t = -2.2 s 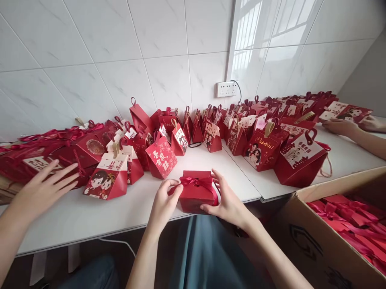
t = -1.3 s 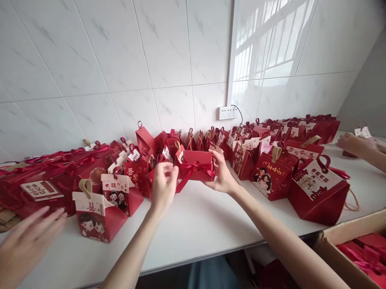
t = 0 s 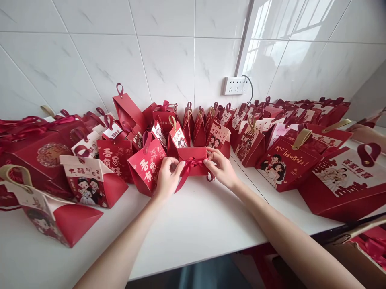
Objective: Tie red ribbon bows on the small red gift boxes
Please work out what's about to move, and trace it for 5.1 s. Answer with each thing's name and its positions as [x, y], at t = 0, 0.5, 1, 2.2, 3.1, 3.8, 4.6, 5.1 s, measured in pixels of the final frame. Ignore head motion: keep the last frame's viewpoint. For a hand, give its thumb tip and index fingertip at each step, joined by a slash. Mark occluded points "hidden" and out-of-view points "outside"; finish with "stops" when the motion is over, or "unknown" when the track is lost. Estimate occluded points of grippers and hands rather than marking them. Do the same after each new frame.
small red gift box with ribbon bow: [193, 161] [195, 160] [195, 162] [195, 162] [198, 157] [218, 148] outside outside
left hand: [182, 161]/[179, 166] [184, 162]/[180, 168] [183, 161]/[181, 168] [182, 161]/[178, 167] [178, 165]/[175, 170] [187, 180]/[185, 183] unknown
right hand: [204, 159]/[210, 166] [206, 156]/[212, 165] [206, 156]/[211, 165] [198, 177]/[203, 143] [199, 170]/[212, 140] [238, 143]/[218, 149] unknown

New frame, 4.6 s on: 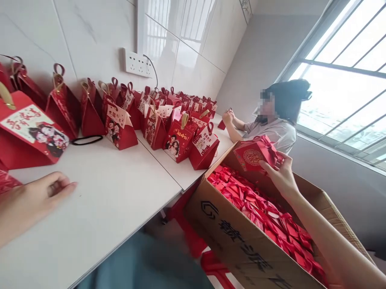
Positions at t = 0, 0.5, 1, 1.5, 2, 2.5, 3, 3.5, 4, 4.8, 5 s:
small red gift box with ribbon bow: [256, 155] [244, 161] [225, 168] hidden hidden hidden hidden hidden hidden hidden hidden
red and cream cartoon couple gift box with gold loop: hidden hidden hidden hidden hidden hidden outside [58, 173] [133, 150] [154, 141] [155, 141]
right hand: [259, 160]/[273, 152] [241, 165]/[252, 159] [231, 163]/[235, 164] [179, 172]/[176, 176] [43, 178]/[52, 182] [52, 176]/[54, 183] [17, 186]/[14, 197] [63, 168]/[69, 151] [146, 145]/[148, 150] [149, 156]/[161, 159] [126, 183]/[137, 187]

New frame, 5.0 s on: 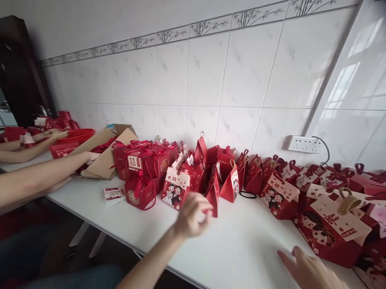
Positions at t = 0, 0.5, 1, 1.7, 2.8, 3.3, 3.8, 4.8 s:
small red gift box with gold emblem and ribbon: [141, 191] [141, 194] [145, 193] [249, 198] [250, 202] [251, 201] [248, 205] [240, 198]
left hand: [203, 211]/[205, 209] [141, 197]/[130, 184] [154, 204]/[132, 192] [251, 226]/[242, 202] [248, 216]/[238, 185] [245, 203]/[238, 195] unknown
right hand: [283, 250]/[293, 266] [283, 254]/[286, 261] [281, 256]/[282, 261] [255, 199]/[257, 192] [264, 203]/[263, 199] [267, 201]/[266, 207] [263, 203]/[261, 208] [252, 215]/[259, 232]

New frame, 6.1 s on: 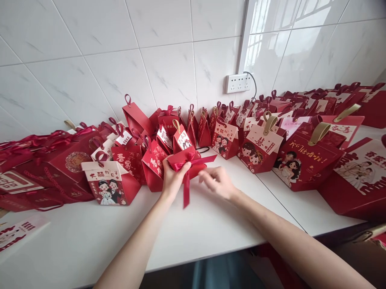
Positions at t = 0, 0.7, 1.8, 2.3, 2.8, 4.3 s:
small red gift box with gold emblem and ribbon: [187, 165] [186, 164] [194, 166] [194, 165] [194, 165] [200, 164]
left hand: [188, 161]/[176, 158] [187, 161]/[175, 158] [190, 164]/[186, 167] [185, 164]/[184, 167] [184, 163]/[182, 167] [194, 169]/[184, 156]
right hand: [197, 174]/[203, 184] [206, 164]/[213, 170] [203, 162]/[206, 165] [206, 159]/[209, 165] [208, 156]/[210, 163] [262, 132]/[249, 137]

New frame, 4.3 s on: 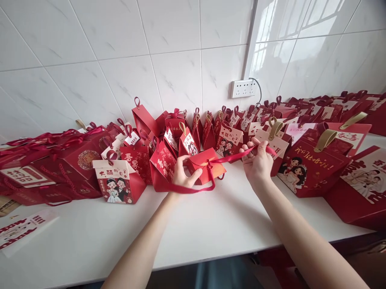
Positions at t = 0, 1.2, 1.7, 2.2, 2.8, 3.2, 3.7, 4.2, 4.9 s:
small red gift box with gold emblem and ribbon: [205, 166] [209, 174] [208, 178] [208, 178] [207, 179] [208, 180] [207, 185] [206, 187] [207, 188]
left hand: [199, 170]/[190, 157] [203, 184]/[205, 193] [184, 164]/[187, 171] [184, 166]/[184, 171] [187, 166]/[187, 174] [193, 168]/[183, 176] [192, 171]/[184, 179] [192, 175]/[184, 184] [194, 168]/[195, 171]
right hand: [268, 136]/[254, 141] [216, 153]/[213, 158] [223, 152]/[227, 163] [219, 155]/[232, 171] [218, 164]/[223, 173] [219, 164]/[224, 173] [225, 169]/[232, 176] [209, 164]/[213, 173] [201, 162]/[198, 168]

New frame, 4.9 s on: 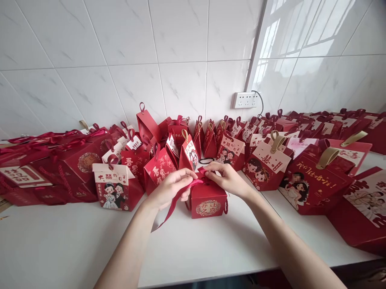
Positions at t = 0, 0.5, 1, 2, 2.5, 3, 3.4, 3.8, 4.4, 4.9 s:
small red gift box with gold emblem and ribbon: [208, 199] [205, 200] [204, 210] [204, 206] [205, 207] [204, 207] [206, 204] [204, 201] stops
left hand: [196, 178]/[196, 180] [191, 176]/[193, 176] [192, 178]/[194, 175] [199, 175]/[201, 185] [202, 179]/[205, 185] [200, 178]/[203, 187] [199, 175]/[203, 184] [196, 174]/[199, 186] [195, 174]/[200, 180] [201, 178]/[200, 183]
right hand: [203, 172]/[200, 177] [197, 176]/[198, 178] [195, 189]/[195, 192] [198, 177]/[201, 178] [198, 178]/[201, 180] [199, 176]/[200, 179] [205, 178]/[206, 180] [203, 177]/[204, 182] [207, 176]/[211, 182] [201, 179]/[204, 182]

